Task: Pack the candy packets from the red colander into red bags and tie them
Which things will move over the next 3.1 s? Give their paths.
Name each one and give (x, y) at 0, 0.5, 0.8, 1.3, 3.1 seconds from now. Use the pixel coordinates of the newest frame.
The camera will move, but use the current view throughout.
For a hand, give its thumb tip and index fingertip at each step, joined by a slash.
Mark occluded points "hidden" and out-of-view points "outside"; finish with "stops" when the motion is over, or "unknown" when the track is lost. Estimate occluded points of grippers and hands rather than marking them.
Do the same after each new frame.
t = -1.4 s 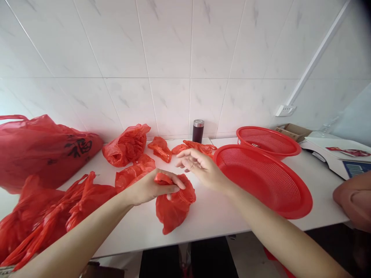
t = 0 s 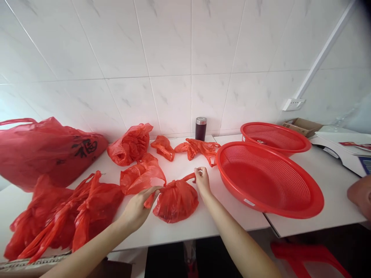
red plastic bag with candy: (176, 202) (182, 202) (184, 197) (184, 197) (111, 211)
thin red plastic bag: (141, 176) (141, 176) (141, 176) (141, 176) (162, 177)
left hand: (158, 190)/(164, 188) (176, 186)/(177, 186) (178, 184)/(175, 181) (170, 189)/(174, 191) (101, 211)/(101, 202)
right hand: (194, 166)/(196, 169) (186, 181)/(188, 187) (188, 178)/(191, 184) (192, 174)/(191, 176) (192, 167)/(189, 174)

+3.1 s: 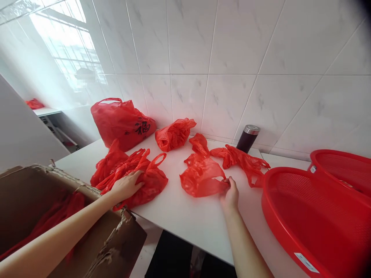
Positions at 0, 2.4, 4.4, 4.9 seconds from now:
red plastic bag with candy: (148, 184) hidden (156, 177) (156, 177)
thin red plastic bag: (202, 176) hidden (239, 224) (228, 210)
red plastic colander: (322, 224) hidden outside outside
red plastic colander: (345, 171) outside (320, 211) (320, 211)
right hand: (228, 177)/(222, 183) outside (201, 242)/(202, 225) (240, 227)/(235, 214)

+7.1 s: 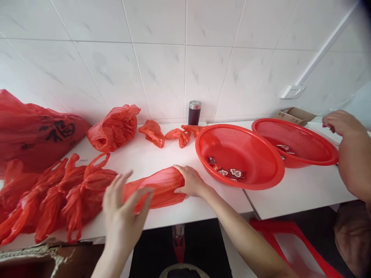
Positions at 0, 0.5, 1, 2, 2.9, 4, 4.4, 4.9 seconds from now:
thin red plastic bag: (158, 188) (167, 192) (178, 214) (182, 210) (179, 201) (182, 201) (175, 200) (168, 194)
handful of small red candy packets: (214, 164) (214, 164) (214, 161) (219, 159) (181, 186) stops
handful of red and white candy packets: (233, 175) (233, 175) (233, 175) (233, 175) (233, 175) (222, 151) (172, 193) (165, 195)
left hand: (148, 195)/(148, 192) (135, 194)/(140, 191) (148, 208)/(155, 197) (162, 211)/(161, 184) (160, 201)/(160, 177) (154, 216)/(151, 214) (154, 206)/(156, 205) (125, 180)/(128, 184)
right hand: (176, 193)/(174, 167) (201, 195)/(186, 190) (220, 170)/(209, 162) (223, 165)/(217, 162) (193, 187)/(181, 179) (220, 154)/(216, 150) (179, 198)/(169, 188) (221, 203)/(218, 198)

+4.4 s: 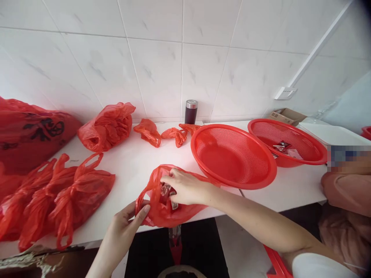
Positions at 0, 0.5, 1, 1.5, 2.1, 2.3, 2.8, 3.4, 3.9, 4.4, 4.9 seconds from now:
thin red plastic bag: (171, 201) (164, 194) (159, 176) (154, 185) (122, 201) (137, 192) (135, 201) (144, 189) (144, 185) (152, 175) (153, 175)
handful of red and white candy packets: (168, 193) (160, 196) hidden hidden hidden hidden hidden hidden hidden hidden hidden
left hand: (149, 207)/(152, 206) (118, 182)/(121, 185) unknown
right hand: (175, 198)/(165, 188) (217, 202)/(215, 197) (237, 129)/(221, 131) (169, 143)/(153, 148) (122, 192)/(124, 184) (132, 163)/(129, 160) (139, 167)/(145, 172) (172, 145)/(170, 151) (152, 167)/(154, 171) (166, 162)/(167, 164) (167, 162)/(167, 163)

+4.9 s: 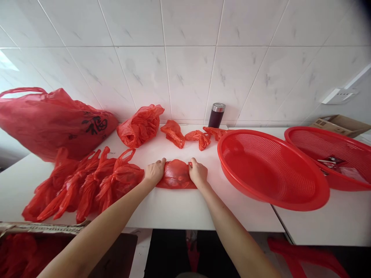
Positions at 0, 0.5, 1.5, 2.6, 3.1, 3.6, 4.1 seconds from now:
red plastic bag with candy: (122, 181) (122, 181) (122, 181) (122, 181) (122, 181) (118, 186) (119, 189)
thin red plastic bag: (176, 175) (175, 174) (170, 189) hidden outside outside outside
left hand: (166, 169)/(163, 164) (161, 166)/(157, 166) (166, 177)/(166, 176) unknown
right hand: (190, 164)/(190, 165) (199, 159)/(197, 162) (207, 157)/(208, 161) (198, 161)/(202, 161) (196, 161)/(201, 162) (195, 161)/(198, 163) (193, 162)/(197, 164)

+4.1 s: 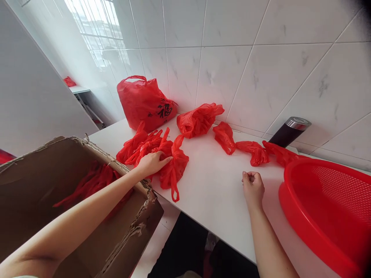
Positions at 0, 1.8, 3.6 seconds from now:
red plastic bag with candy: (173, 166) (119, 194) (119, 194)
knotted red plastic bag: (162, 147) (162, 147) (101, 184)

